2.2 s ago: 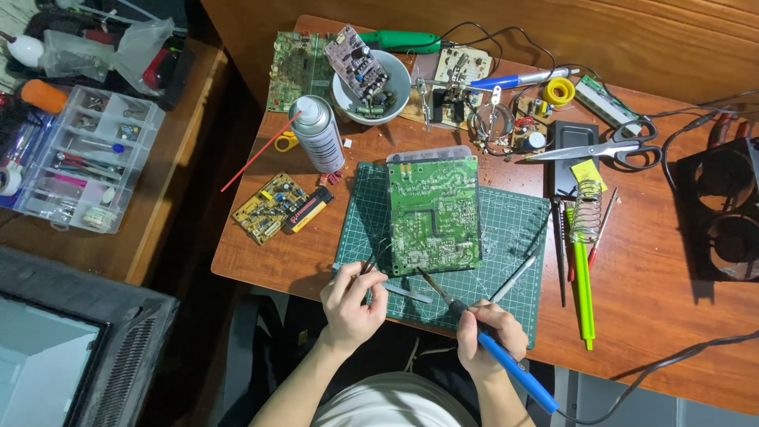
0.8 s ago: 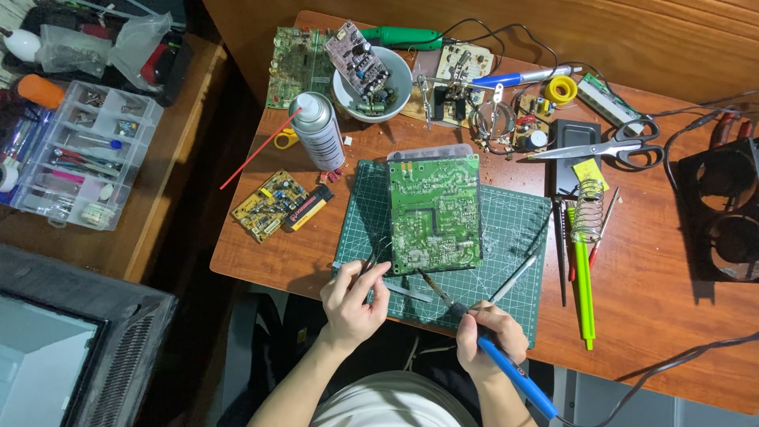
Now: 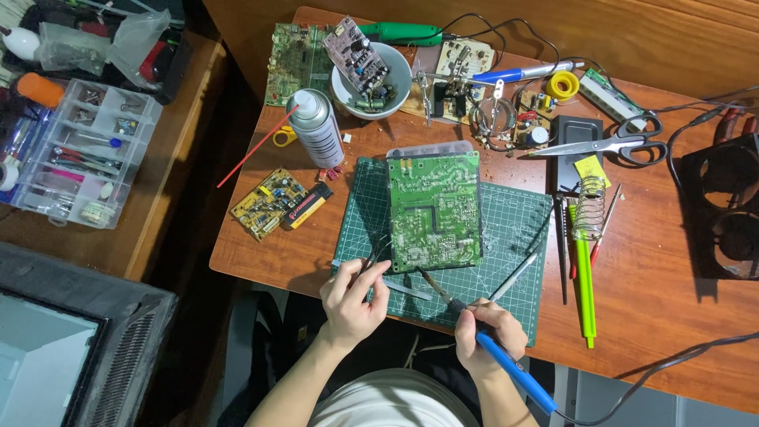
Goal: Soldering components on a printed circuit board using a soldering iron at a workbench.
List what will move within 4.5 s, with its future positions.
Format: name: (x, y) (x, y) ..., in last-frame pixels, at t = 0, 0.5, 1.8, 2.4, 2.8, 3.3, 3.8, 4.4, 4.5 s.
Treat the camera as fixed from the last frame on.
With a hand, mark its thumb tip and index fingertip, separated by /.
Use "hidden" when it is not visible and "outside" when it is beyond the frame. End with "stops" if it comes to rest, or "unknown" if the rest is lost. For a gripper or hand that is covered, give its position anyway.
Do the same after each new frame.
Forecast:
left hand: (374, 270)/(388, 264) (377, 269)/(387, 263) (387, 281)/(389, 270) stops

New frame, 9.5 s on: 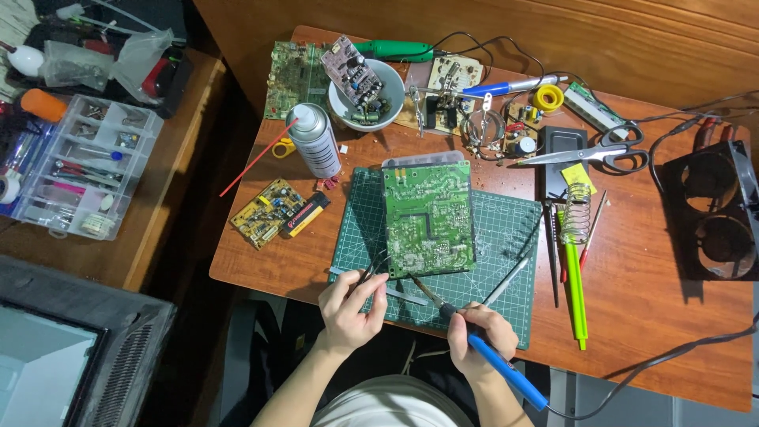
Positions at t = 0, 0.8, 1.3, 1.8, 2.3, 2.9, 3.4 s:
blue-handled soldering iron: (478, 343) (483, 345) (483, 344) (485, 345) (550, 329) (540, 328) (539, 329)
black tweezers: (366, 274) (369, 277) (370, 277) (370, 278) (379, 285) (391, 288) (388, 287)
left hand: (381, 284)/(385, 276) (381, 283)/(389, 278) (381, 283)/(388, 278) (381, 282)/(389, 277) (375, 299)/(385, 290) (388, 290)/(392, 279) (387, 289)/(386, 285)
right hand: (457, 316)/(461, 319) (469, 316)/(468, 322) (466, 315)/(468, 321) (468, 315)/(468, 321) (539, 300)/(540, 305) (530, 301)/(532, 306) (531, 302)/(532, 307)

